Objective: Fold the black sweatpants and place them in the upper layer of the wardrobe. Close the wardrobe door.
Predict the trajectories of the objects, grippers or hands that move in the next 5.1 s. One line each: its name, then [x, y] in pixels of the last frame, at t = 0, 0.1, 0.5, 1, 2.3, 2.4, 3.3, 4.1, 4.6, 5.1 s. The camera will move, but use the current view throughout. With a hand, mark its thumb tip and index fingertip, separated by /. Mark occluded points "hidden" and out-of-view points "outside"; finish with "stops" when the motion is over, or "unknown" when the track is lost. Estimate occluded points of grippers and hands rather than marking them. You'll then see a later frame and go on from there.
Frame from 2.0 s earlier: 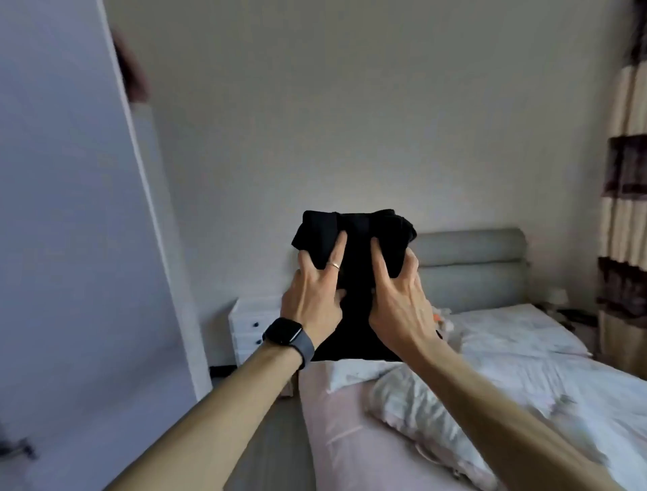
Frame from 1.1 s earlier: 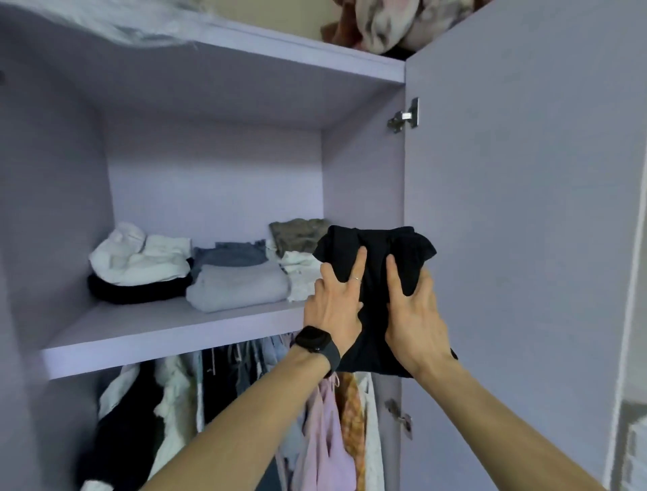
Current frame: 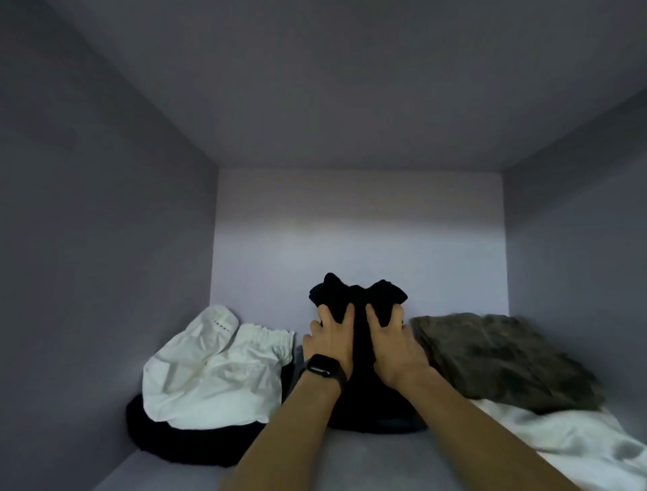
folded black sweatpants: [360, 354] [358, 358] [351, 364] [354, 370] [410, 488] stops
left hand: [344, 342]/[348, 300] [342, 346]/[344, 311] [339, 359]/[334, 328] [350, 348]/[346, 320] [332, 458]/[335, 408] outside/[342, 441] unknown
right hand: [382, 354]/[370, 299] [378, 358]/[363, 309] [361, 361]/[355, 322] [356, 343]/[354, 316] [410, 464]/[397, 404] outside/[424, 439] unknown

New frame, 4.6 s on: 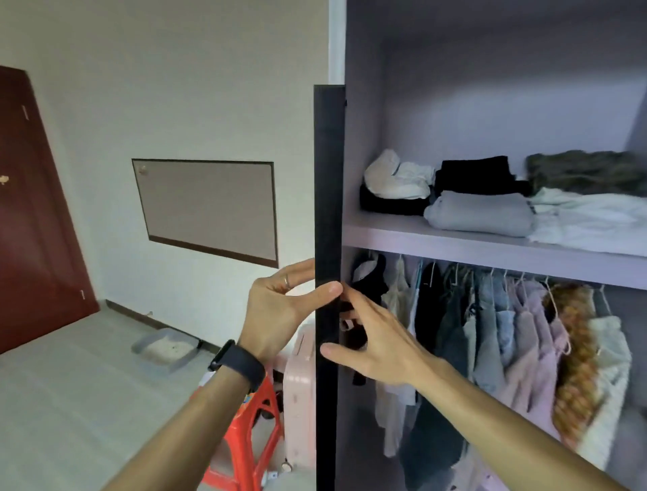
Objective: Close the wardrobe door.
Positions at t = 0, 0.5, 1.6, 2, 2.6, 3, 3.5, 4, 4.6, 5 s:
wardrobe door with black handle: [330, 253] [401, 205] [401, 174] [409, 186] stops
left hand: [335, 286]/[332, 267] [423, 287]/[439, 248] [414, 262]/[456, 230] [550, 335]/[571, 297] outside outside outside [638, 367]/outside [524, 292]/[500, 258] [522, 274]/[484, 246]
right hand: [320, 347]/[333, 277] [452, 305]/[468, 293] [487, 286]/[491, 271] [632, 370]/[629, 340] unknown

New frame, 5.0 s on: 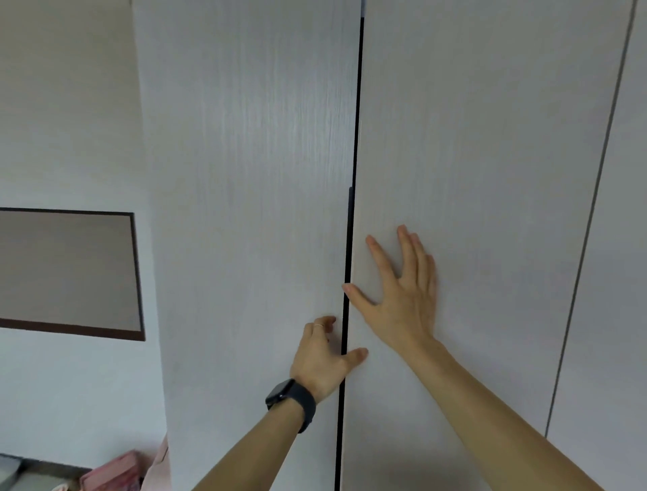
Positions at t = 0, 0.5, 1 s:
left hand: [367, 347]/[335, 315] [352, 333]/[342, 336] [353, 332]/[338, 334]
right hand: [350, 284]/[376, 237] [348, 274]/[372, 231] [360, 271]/[372, 236]

